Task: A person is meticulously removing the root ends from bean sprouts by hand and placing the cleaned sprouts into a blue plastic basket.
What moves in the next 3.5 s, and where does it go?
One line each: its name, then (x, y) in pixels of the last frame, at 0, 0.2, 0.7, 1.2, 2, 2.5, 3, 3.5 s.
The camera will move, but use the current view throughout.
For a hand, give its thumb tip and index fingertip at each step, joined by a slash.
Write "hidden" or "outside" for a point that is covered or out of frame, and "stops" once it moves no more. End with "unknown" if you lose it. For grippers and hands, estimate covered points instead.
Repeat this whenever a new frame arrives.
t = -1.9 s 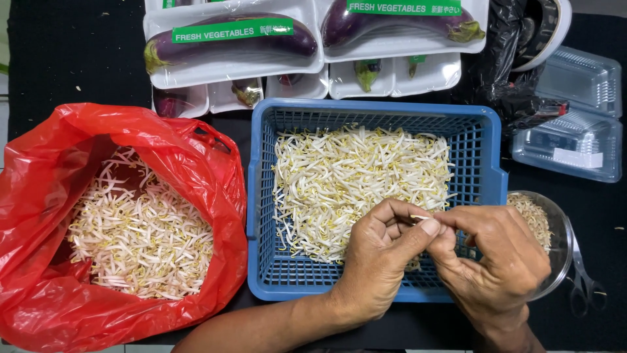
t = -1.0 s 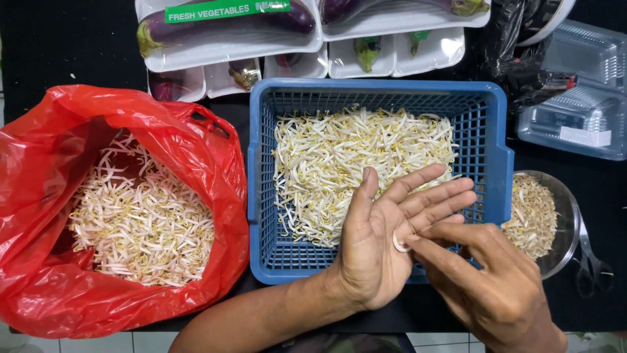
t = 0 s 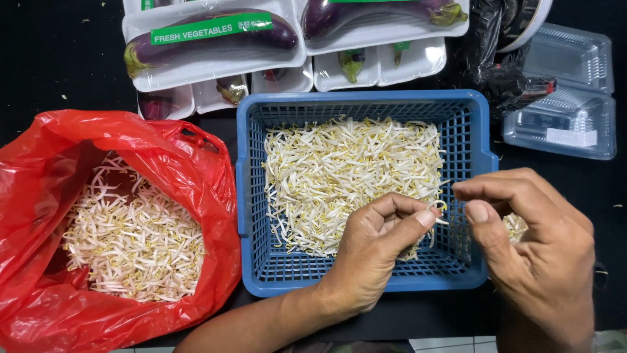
single white bean sprout: (440, 221) (432, 214) (428, 213) hidden hidden hidden hidden hidden
single white bean sprout: hidden hidden hidden (391, 244) hidden hidden (457, 286) (445, 301)
left hand: (431, 215)/(432, 216) (422, 207)/(423, 208) (413, 207)/(418, 209) (345, 177)/(421, 177) (423, 217)/(434, 221) (318, 290)/(338, 270) (444, 344)/(440, 304) (436, 310)/(433, 305)
right hand: (464, 208)/(460, 198) (442, 217)/(447, 205) (450, 207)/(445, 214) (541, 238)/(544, 230) (487, 244)/(488, 240) (545, 264)/(550, 243) (473, 281)/(472, 279) (449, 293)/(451, 285)

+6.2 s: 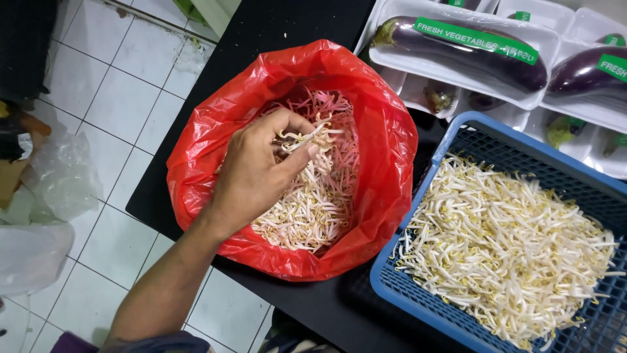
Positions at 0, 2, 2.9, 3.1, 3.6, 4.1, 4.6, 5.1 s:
handful of bean sprouts: (309, 140) (379, 200) (494, 236) (484, 233) (493, 243) (504, 263) (548, 271) (578, 271)
left hand: (314, 147)/(310, 133) (369, 156)/(402, 143) (492, 194)/(538, 195) (481, 190)/(527, 193) (495, 200)/(539, 207) (512, 219)/(565, 234) (557, 220)/(622, 244) (571, 203)/outside

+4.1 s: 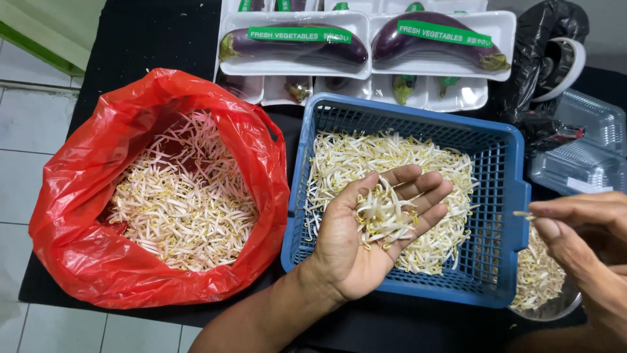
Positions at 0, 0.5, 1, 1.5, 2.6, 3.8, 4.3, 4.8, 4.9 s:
handful of bean sprouts: (384, 214) (419, 207) (434, 198) (429, 201) (432, 220) (440, 214) (443, 225) (433, 221) (433, 222)
left hand: (378, 175)/(417, 173) (410, 163)/(460, 166) (410, 146)/(470, 153) (421, 160)/(463, 157) (440, 179)/(468, 191) (455, 176)/(457, 181) (461, 186)/(456, 198) (413, 166)/(473, 195) (420, 171)/(478, 193)
right hand: (556, 238)/(533, 208) (532, 274)/(526, 244) (480, 233)/(484, 223) (449, 226)/(454, 212) (492, 185)/(497, 170) (472, 188)/(478, 178) (481, 180)/(483, 193) (583, 247)/(578, 255) (554, 273)/(557, 288)

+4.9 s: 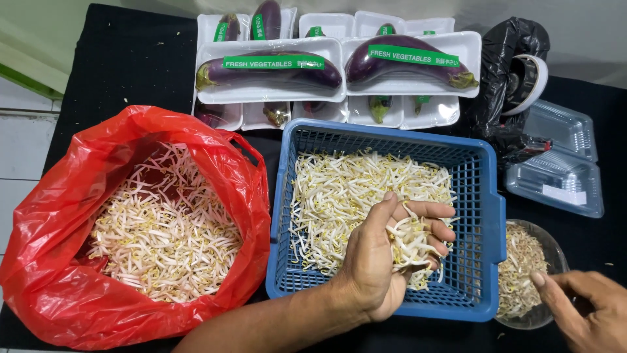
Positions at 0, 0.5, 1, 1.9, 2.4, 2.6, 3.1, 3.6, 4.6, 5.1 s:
handful of bean sprouts: (409, 242) (438, 279) (435, 276) (432, 265) (411, 252) (411, 245) (408, 246) (418, 257) (412, 252) (419, 258)
single white bean sprout: hidden hidden hidden hidden hidden hidden hidden hidden (436, 246) (438, 218)
left hand: (394, 192)/(451, 212) (444, 228)/(466, 254) (442, 228)/(468, 256) (452, 239)/(456, 248) (426, 211)/(429, 216) (431, 212)/(431, 219) (439, 218)/(433, 227) (421, 212)/(449, 229) (409, 208)/(439, 221) (436, 222)/(444, 230)
right hand: (534, 281)/(538, 296) (452, 249)/(437, 229) (470, 244)/(464, 255) (464, 215)/(446, 214) (441, 219)/(446, 210) (428, 216)/(446, 213) (455, 212)/(461, 221) (539, 284)/(539, 272) (447, 247)/(455, 242) (456, 216)/(462, 229)

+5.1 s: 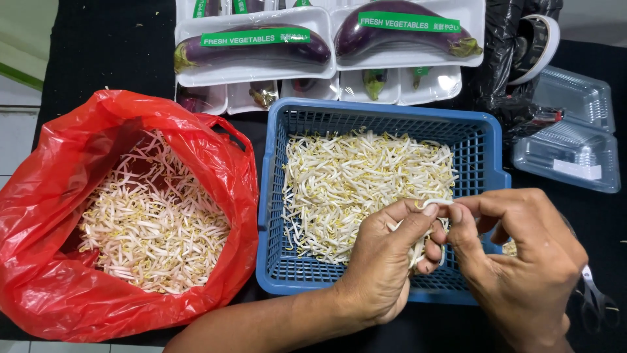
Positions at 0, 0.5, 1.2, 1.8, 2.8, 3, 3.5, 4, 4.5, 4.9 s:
single white bean sprout: hidden hidden hidden hidden hidden hidden hidden hidden (449, 240) (444, 203)
left hand: (435, 206)/(444, 215) (443, 212)/(449, 220) (424, 195)/(448, 216) (414, 197)/(462, 220) (427, 206)/(451, 219) (428, 204)/(454, 221) (442, 211)/(447, 218) (437, 209)/(448, 215) (431, 205)/(447, 209) (446, 218)/(451, 216)
right hand: (456, 199)/(462, 213) (459, 204)/(456, 216) (482, 202)/(483, 218) (513, 270)/(510, 241) (454, 238)/(439, 209) (461, 236)/(451, 217) (482, 214)/(459, 218) (457, 235)/(455, 219) (472, 244)/(477, 244) (460, 205)/(464, 211)

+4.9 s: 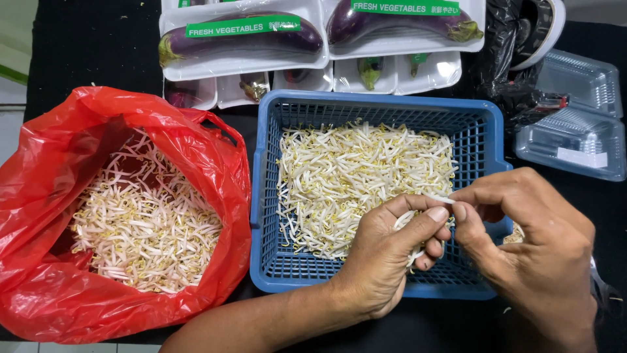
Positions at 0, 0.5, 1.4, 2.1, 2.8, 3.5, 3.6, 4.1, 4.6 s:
handful of bean sprouts: (409, 235) (410, 234) (414, 239) (422, 249) (428, 243) (404, 222) (404, 222) (404, 224) (406, 236)
left hand: (443, 212)/(448, 210) (449, 214)/(448, 217) (408, 189)/(457, 212) (430, 205)/(459, 224) (466, 244)/(466, 244) (435, 211)/(439, 206) (440, 215)/(441, 209) (440, 214)/(441, 212) (408, 189)/(441, 208)
right hand: (457, 200)/(461, 206) (448, 198)/(457, 209) (551, 239)/(548, 224) (468, 244)/(447, 215) (468, 229)/(469, 222) (448, 208)/(459, 207) (446, 205)/(460, 207) (443, 205)/(458, 210) (466, 200)/(471, 217)

